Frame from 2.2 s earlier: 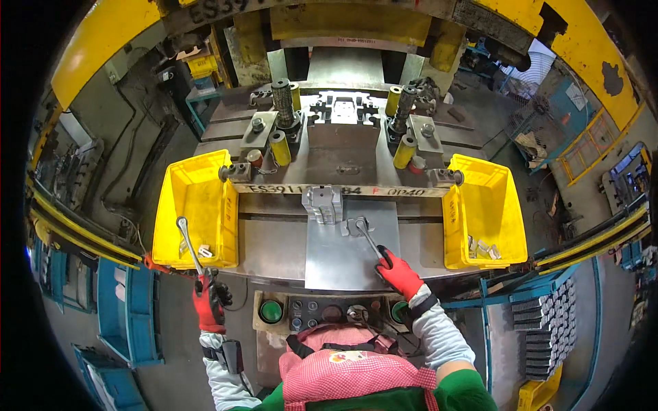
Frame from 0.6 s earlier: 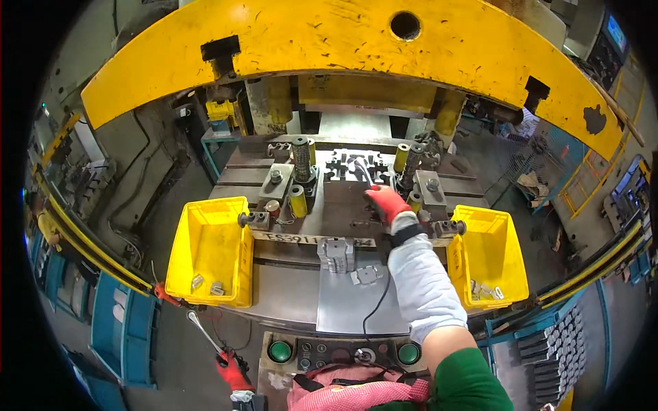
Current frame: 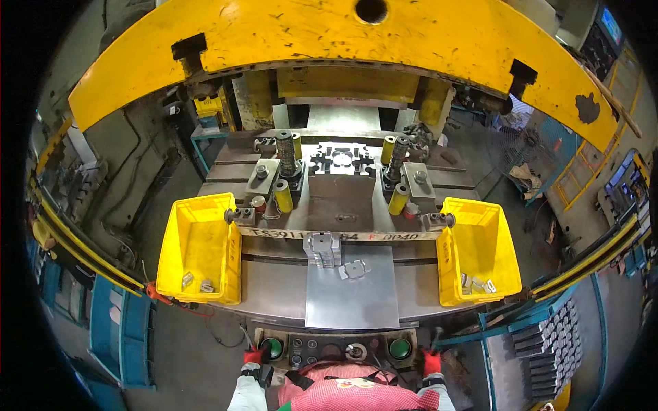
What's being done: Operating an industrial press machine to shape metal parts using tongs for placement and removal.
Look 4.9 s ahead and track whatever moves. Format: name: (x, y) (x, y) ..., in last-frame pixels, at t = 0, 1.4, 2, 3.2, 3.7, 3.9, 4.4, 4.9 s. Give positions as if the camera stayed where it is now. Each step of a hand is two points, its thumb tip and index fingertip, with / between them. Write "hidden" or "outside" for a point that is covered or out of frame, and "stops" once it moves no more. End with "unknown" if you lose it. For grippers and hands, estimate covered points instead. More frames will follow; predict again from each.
metal pickup tongs: (248, 337) (244, 339) (236, 218) (193, 281) (209, 295) (207, 311) (214, 317) (223, 346)
metal pickup tongs: (436, 337) (407, 331) (417, 194) (369, 281) (356, 170) (344, 168) (348, 170) (382, 247)
small flat metal blank: (354, 269) (354, 269) (354, 269) (349, 269) (343, 151) (333, 161) stops
left hand: (267, 348)/(252, 351) (266, 349)/(251, 347) (245, 239)/(239, 226) (203, 310)/(211, 306) (230, 325)/(227, 318) (226, 335)/(226, 328) (236, 346)/(233, 343) (245, 355)/(242, 359)
right hand: (422, 348)/(433, 346) (404, 341)/(409, 334) (417, 238)/(426, 222) (382, 304)/(383, 287) (356, 196)/(364, 185) (341, 185)/(350, 181) (350, 188)/(351, 188) (442, 306)/(447, 298)

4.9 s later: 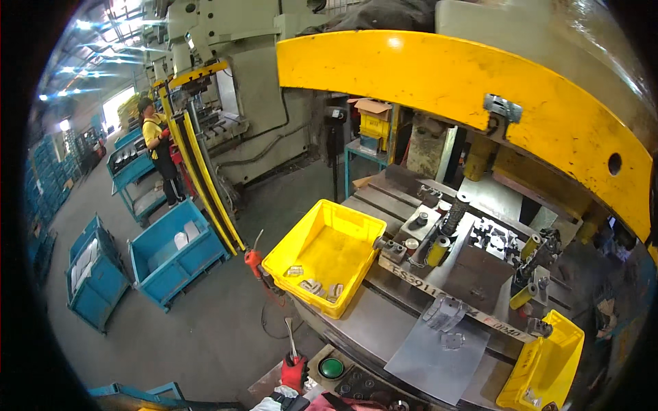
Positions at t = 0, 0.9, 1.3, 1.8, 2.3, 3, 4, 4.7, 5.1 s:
metal pickup tongs: (291, 339) (309, 341) (303, 339) (311, 338) (304, 342) (486, 243) (316, 279) (307, 310) (272, 311)
metal pickup tongs: (488, 333) outside outside outside outside (505, 251) (464, 353) (499, 252) (550, 300)
small flat metal blank: (453, 340) (453, 340) (453, 340) (453, 340) (453, 340) (453, 340) (452, 339) (488, 239) (483, 237)
left hand: (306, 358)/(299, 359) (321, 363)/(305, 354) (315, 361)/(302, 353) (317, 361)/(301, 349) (301, 356)/(299, 358) (479, 261)/(468, 256) (310, 312)/(308, 310) (310, 342)/(304, 329) (287, 339)/(280, 334)
right hand: (497, 405)/(504, 400) outside outside outside outside (501, 271)/(509, 264) (465, 378)/(469, 367) (489, 269)/(494, 268) (525, 334)/(534, 327)

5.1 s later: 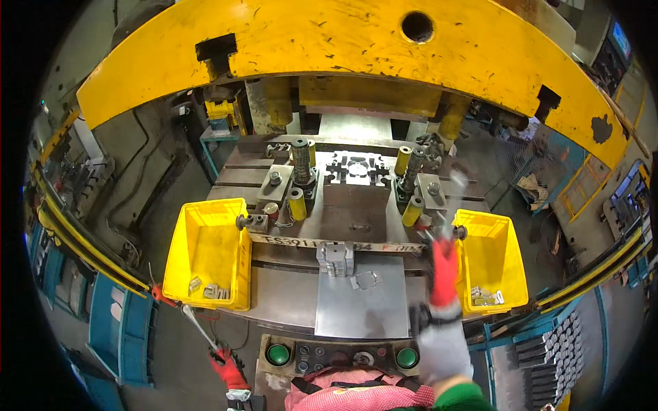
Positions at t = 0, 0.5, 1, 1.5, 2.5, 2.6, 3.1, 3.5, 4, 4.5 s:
metal pickup tongs: (202, 329) (252, 341) (253, 338) (253, 337) (362, 169) (344, 168) (218, 290) (220, 288) (232, 291) (215, 312)
metal pickup tongs: (452, 206) (432, 346) (433, 344) (432, 344) (393, 171) (381, 168) (472, 304) (391, 291) (385, 176) (416, 184)
small flat metal blank: (365, 279) (365, 279) (365, 279) (365, 279) (365, 279) (365, 279) (365, 279) (375, 278) (367, 160) (364, 167)
left hand: (229, 348)/(222, 346) (272, 355)/(259, 353) (276, 350)/(259, 351) (275, 350)/(255, 348) (365, 189)/(350, 191) (349, 191)/(337, 192) (224, 312)/(221, 320) (229, 318)/(228, 320) (245, 323)/(241, 320) (234, 338)/(234, 338)
right hand: (440, 248)/(448, 237) (422, 358)/(434, 355) (414, 357)/(429, 354) (412, 356)/(426, 354) (391, 192)/(398, 185) (388, 197)/(397, 186) (459, 332)/(472, 319) (406, 315)/(406, 297) (384, 199)/(390, 192) (405, 214)/(414, 200)

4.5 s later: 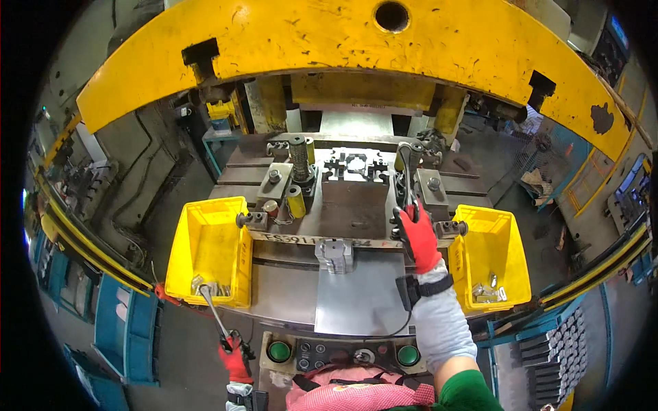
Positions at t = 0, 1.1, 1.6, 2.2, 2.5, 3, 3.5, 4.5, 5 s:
metal pickup tongs: (215, 311) (222, 330) (249, 347) (260, 333) (256, 334) (252, 334) (205, 268) (209, 295) (262, 260)
metal pickup tongs: (408, 180) (363, 176) (510, 291) (436, 343) (434, 341) (430, 341) (511, 270) (490, 301) (397, 252)
left hand: (234, 336)/(234, 336) (239, 345)/(242, 352) (264, 361)/(259, 361) (279, 347)/(260, 343) (278, 349)/(256, 347) (272, 350)/(253, 347) (229, 305)/(220, 294) (219, 317)/(211, 316) (288, 288)/(286, 282)
right hand: (397, 210)/(407, 196) (366, 190)/(365, 193) (476, 311)/(493, 307) (415, 356)/(430, 355) (414, 355)/(431, 354) (410, 353)/(425, 350) (481, 296)/(487, 291) (478, 325)/(492, 317) (396, 292)/(402, 274)

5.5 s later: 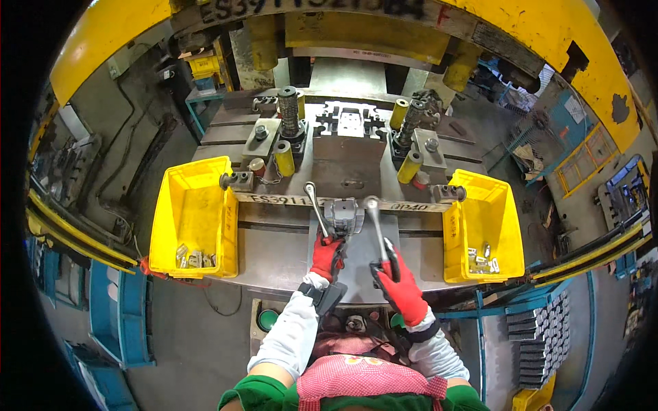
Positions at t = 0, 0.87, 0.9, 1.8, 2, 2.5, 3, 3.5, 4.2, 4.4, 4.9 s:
metal pickup tongs: (318, 211) (224, 281) (221, 281) (249, 302) (250, 301) (251, 300) (240, 313) (282, 185) (211, 211) (209, 271) (196, 269)
metal pickup tongs: (378, 231) (360, 128) (363, 129) (422, 310) (421, 308) (422, 310) (427, 309) (426, 186) (491, 228) (464, 263) (363, 215)
small flat metal blank: hidden hidden hidden hidden hidden hidden hidden hidden hidden (343, 212) (348, 192)
left hand: (338, 242)/(330, 238) (242, 309)/(240, 304) (238, 310)/(236, 305) (265, 320)/(246, 314) (265, 320)/(247, 315) (266, 318)/(249, 314) (256, 330)/(251, 328) (287, 210)/(286, 201) (228, 250)/(223, 244) (217, 295)/(215, 304) (211, 298)/(221, 294)
right hand: (379, 274)/(389, 249) (361, 152)/(365, 150) (365, 152)/(369, 151) (404, 323)/(418, 321) (404, 322)/(419, 321) (404, 322)/(418, 322) (418, 322)/(425, 320) (425, 218)/(433, 202) (471, 262)/(481, 247) (452, 291)/(464, 278) (371, 246)/(370, 232)

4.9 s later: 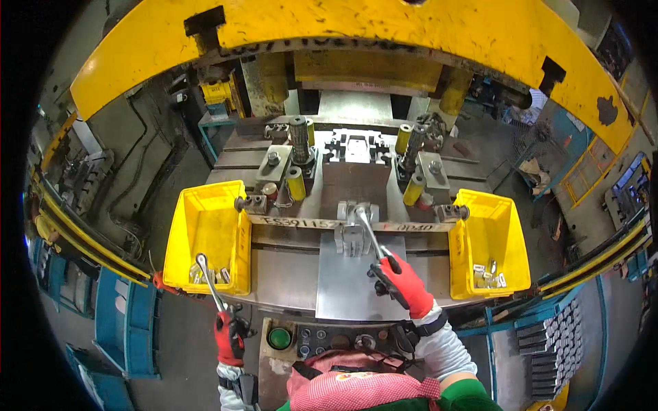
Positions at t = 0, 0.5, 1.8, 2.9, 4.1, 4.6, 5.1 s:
metal pickup tongs: (211, 284) (214, 294) (251, 321) (195, 266) (215, 273) (205, 280) (200, 309)
metal pickup tongs: (371, 234) (368, 155) (430, 325) (515, 275) (388, 258) (378, 161) (400, 165)
small flat metal blank: (358, 214) (358, 146) (354, 145) (354, 145) hidden hidden hidden
small flat metal blank: hidden hidden hidden hidden (352, 233) (365, 141) (354, 147)
left hand: (225, 311)/(234, 308) (231, 318)/(238, 317) (273, 336)/(256, 333) (220, 299)/(211, 291) (220, 302)/(223, 305) (214, 310)/(228, 304) (222, 328)/(223, 327)
right hand: (379, 263)/(378, 251) (370, 172)/(372, 172) (412, 340)/(428, 338) (486, 295)/(495, 290) (403, 297)/(409, 275) (381, 191)/(383, 185) (401, 193)/(404, 184)

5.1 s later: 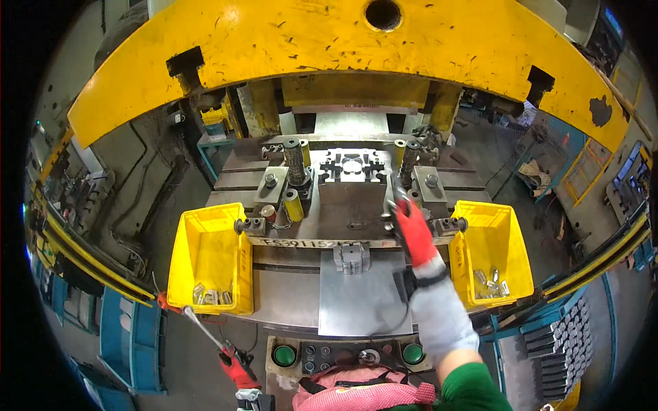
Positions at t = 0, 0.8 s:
metal pickup tongs: (205, 329) (256, 341)
metal pickup tongs: (396, 183) (434, 337)
left hand: (227, 347)/(228, 346) (279, 353)/(258, 351)
right hand: (397, 211)/(401, 202) (416, 352)/(435, 347)

